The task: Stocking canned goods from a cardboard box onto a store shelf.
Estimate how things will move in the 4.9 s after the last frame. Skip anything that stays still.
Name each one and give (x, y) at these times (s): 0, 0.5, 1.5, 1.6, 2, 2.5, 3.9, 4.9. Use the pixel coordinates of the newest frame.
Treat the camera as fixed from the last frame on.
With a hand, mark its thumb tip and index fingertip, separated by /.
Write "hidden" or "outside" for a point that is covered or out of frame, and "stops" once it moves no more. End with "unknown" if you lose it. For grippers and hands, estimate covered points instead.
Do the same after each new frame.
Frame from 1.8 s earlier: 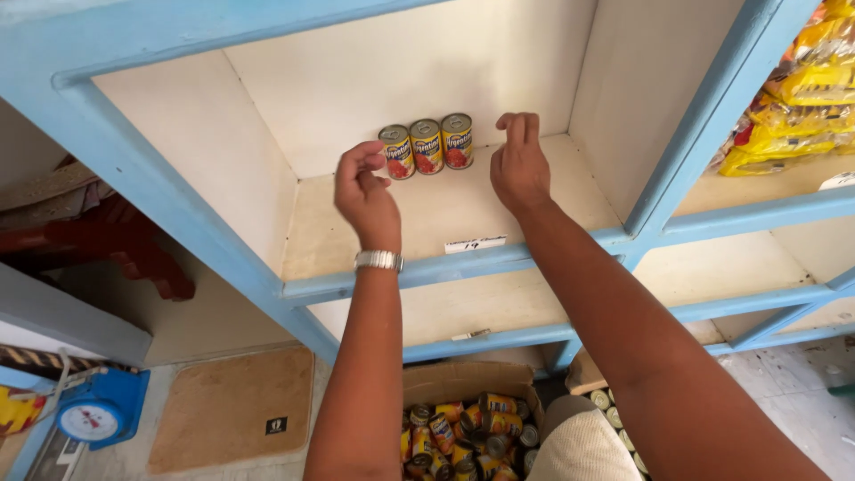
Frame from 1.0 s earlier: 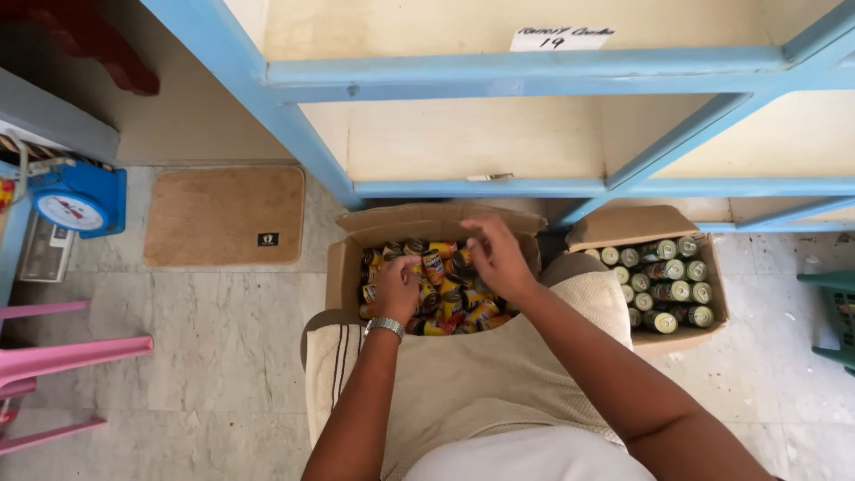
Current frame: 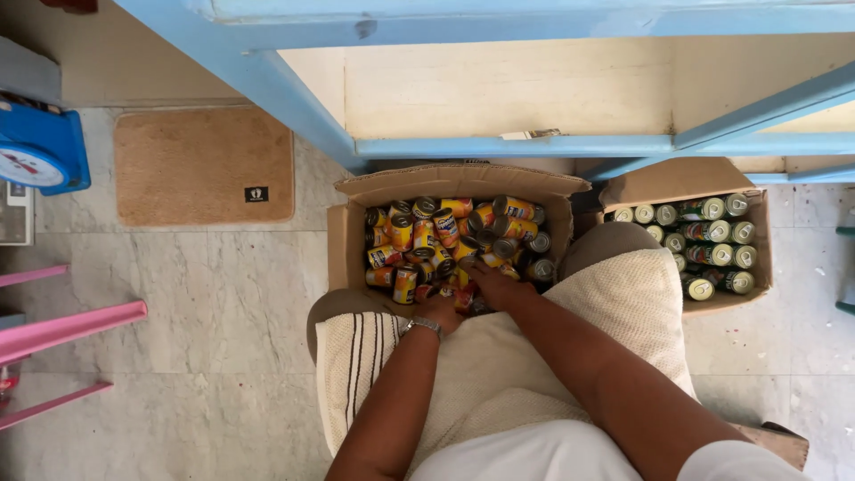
yellow Argentina can: hidden (460, 287) (474, 277) (477, 279) (484, 285) (502, 259) outside outside
left hand: (464, 321)/(452, 306) (472, 339)/(464, 314) (475, 294)/(462, 263) (480, 294)/(465, 269) (485, 302)/(471, 272) (502, 286)/(483, 248) outside outside
right hand: (482, 301)/(461, 264) (484, 298)/(468, 278) (475, 264)/(488, 239) (477, 267)/(493, 244) (490, 279)/(496, 263) (521, 274)/(520, 245) outside outside

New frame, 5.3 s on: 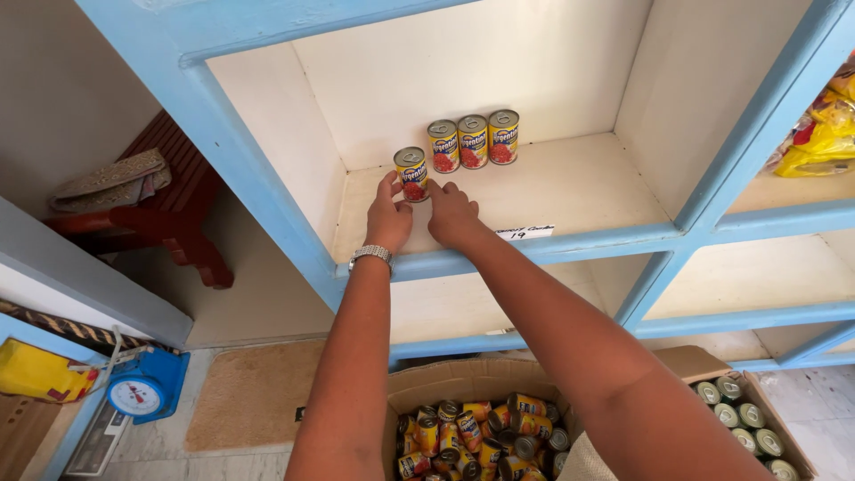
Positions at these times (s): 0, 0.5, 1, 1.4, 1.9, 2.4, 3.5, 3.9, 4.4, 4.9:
yellow Argentina can: (413, 175) (419, 158) stops
left hand: (409, 205)/(393, 172) (415, 192)/(400, 159) (414, 190)/(404, 154) (416, 183)/(408, 157) (419, 183)/(414, 162) (423, 184)/(415, 164) (425, 171)/(417, 161) (426, 169)/(416, 161) (430, 166)/(418, 161) (406, 170)/(407, 170)
right hand: (436, 218)/(429, 182) (437, 215)/(426, 175) (419, 205)/(425, 173) (421, 207)/(423, 173) (421, 213)/(423, 179) (418, 221)/(421, 182) (413, 220)/(419, 180) (412, 222)/(418, 183) (413, 222)/(420, 185) (416, 203)/(413, 183)

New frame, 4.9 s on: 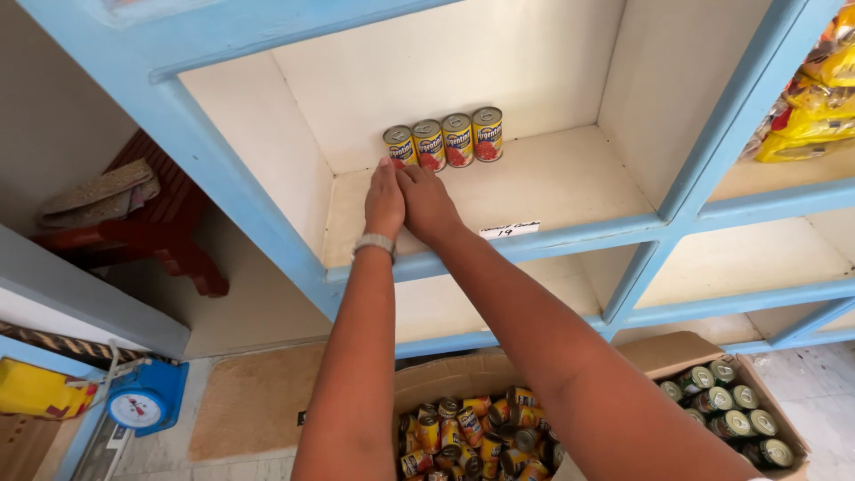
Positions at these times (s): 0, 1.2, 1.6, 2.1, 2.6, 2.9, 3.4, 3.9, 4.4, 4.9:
yellow Argentina can: hidden hidden hidden hidden (488, 477) (477, 455) (476, 437) (470, 423) (473, 421) (474, 387)
left hand: (386, 165)/(388, 164) outside outside outside outside (466, 473)/(460, 458) (459, 445)/(458, 442) (452, 440)/(444, 432) (465, 446)/(457, 429) (478, 418)/(459, 390)
right hand: (398, 199)/(394, 178) (530, 471)/(517, 457) outside/(505, 473) outside outside/(498, 471) (487, 469)/(475, 444) (493, 450)/(477, 418) (490, 434)/(494, 404) (491, 419)/(492, 401) (491, 417)/(488, 363)

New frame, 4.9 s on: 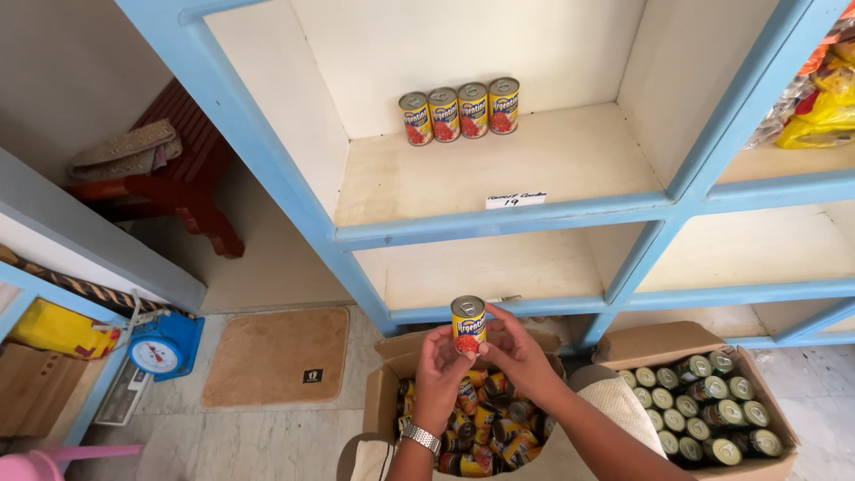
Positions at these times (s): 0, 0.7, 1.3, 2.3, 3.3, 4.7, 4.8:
yellow Argentina can: (469, 325) (505, 165) (512, 136) (529, 125) (534, 114) (525, 101) (525, 100)
left hand: (470, 352)/(456, 329) (477, 207)/(480, 172) (488, 166)/(499, 141) (502, 152)/(514, 122) (504, 153)/(520, 123) (498, 142)/(515, 115) (498, 142)/(515, 115)
right hand: (481, 349)/(483, 305) (530, 195)/(532, 139) (524, 155)/(529, 114) (543, 141)/(548, 108) (543, 143)/(539, 122) (534, 148)/(520, 111) (534, 148)/(520, 111)

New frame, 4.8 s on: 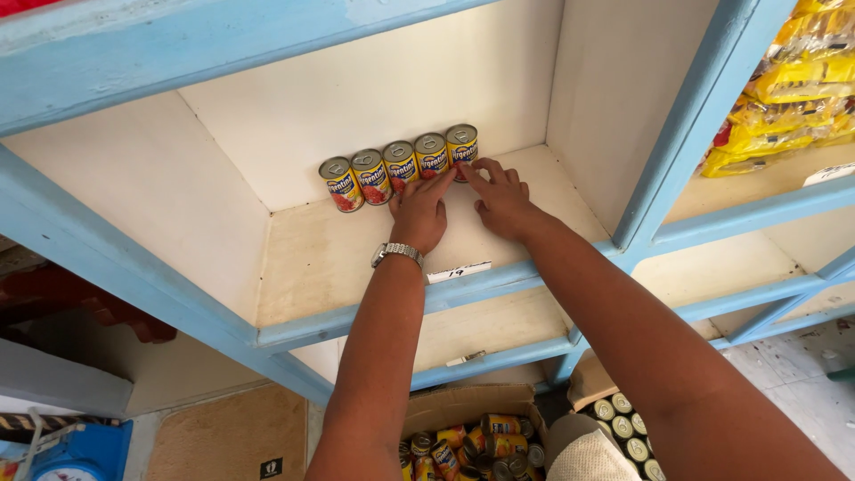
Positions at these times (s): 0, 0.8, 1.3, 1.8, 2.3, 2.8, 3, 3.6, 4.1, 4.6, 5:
yellow Argentina can: hidden hidden hidden hidden hidden hidden hidden outside outside outside (439, 480)
left hand: (439, 205)/(455, 171) (434, 207)/(446, 183) (393, 189)/(412, 165) (359, 406)/(379, 396) (379, 462)/(387, 450) outside outside outside outside outside outside/(420, 468)
right hand: (483, 207)/(460, 165) (467, 201)/(466, 177) (479, 182)/(475, 156) (523, 201)/(539, 185) (429, 432)/(418, 413) outside/(445, 464) (448, 480)/(441, 465) outside outside outside/(464, 480) outside/(448, 467)

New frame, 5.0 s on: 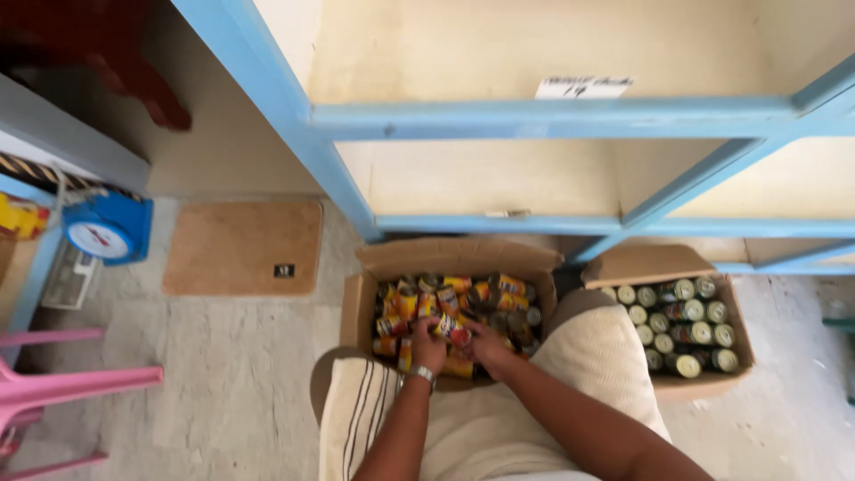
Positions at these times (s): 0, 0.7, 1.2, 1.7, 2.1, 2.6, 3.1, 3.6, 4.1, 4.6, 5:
yellow Argentina can: (452, 330) (489, 292) (710, 142) (731, 5) (668, 10) (662, 11) (670, 15) outside outside outside outside
left hand: (441, 331)/(436, 317) (494, 306)/(482, 293) (693, 186)/(700, 159) (689, 11)/outside (632, 8)/outside (630, 4)/outside (625, 7)/outside outside outside outside outside
right hand: (465, 343)/(461, 322) (502, 314)/(504, 288) (694, 186)/(738, 144) (719, 57)/(758, 9) (675, 59)/(689, 17) (667, 56)/(682, 25) (677, 58)/(687, 31) (671, 45)/(693, 9) (671, 30)/outside (665, 31)/outside (671, 18)/outside

